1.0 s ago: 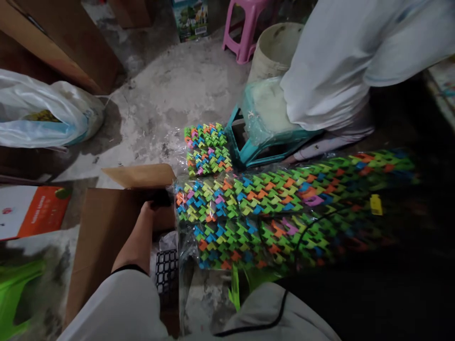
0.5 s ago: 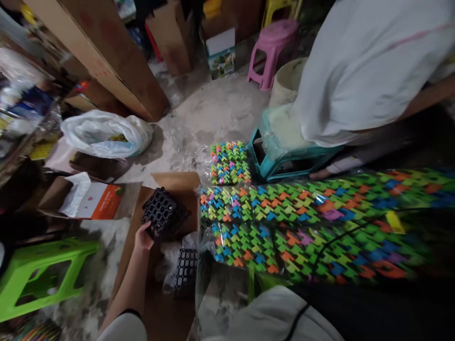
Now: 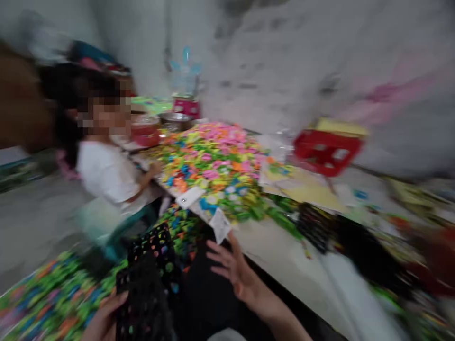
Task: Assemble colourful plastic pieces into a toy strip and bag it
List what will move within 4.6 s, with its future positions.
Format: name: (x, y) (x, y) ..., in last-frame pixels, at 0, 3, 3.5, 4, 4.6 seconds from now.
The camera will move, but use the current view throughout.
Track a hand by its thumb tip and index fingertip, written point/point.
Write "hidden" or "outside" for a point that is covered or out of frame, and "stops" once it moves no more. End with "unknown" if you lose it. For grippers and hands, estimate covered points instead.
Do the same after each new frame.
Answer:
stack of black plastic grid trays: (149, 284) hidden hidden (379, 251) (379, 251)
black plastic grid tray: hidden hidden outside (179, 226) (282, 250)
small white label: (220, 225) hidden hidden hidden (387, 250)

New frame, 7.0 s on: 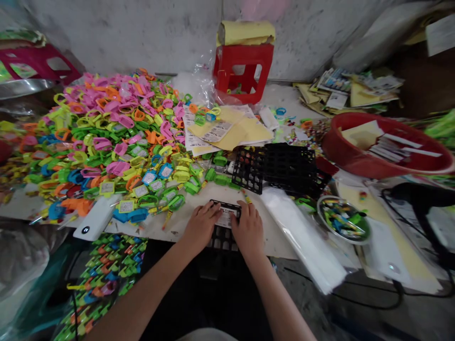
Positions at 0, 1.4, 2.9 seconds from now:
black plastic grid tray: (225, 225) (223, 223) (214, 216)
small white label: (225, 219) (220, 208) hidden
black plastic grid tray: (248, 169) (257, 164) (232, 206)
left hand: (213, 220)/(225, 212) (216, 256)/(224, 230) (207, 164)/(215, 147)
right hand: (233, 213)/(235, 204) (258, 186)/(254, 172) (272, 206)/(264, 190)

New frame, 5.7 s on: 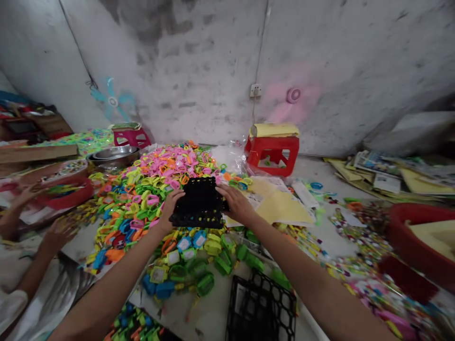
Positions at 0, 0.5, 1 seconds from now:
stack of black plastic grid trays: (199, 203) (201, 213) (204, 215)
left hand: (186, 208)/(187, 199) (178, 216)/(192, 208) (222, 316)/(236, 306)
right hand: (222, 210)/(215, 189) (252, 219)/(251, 207) (254, 212)/(255, 213)

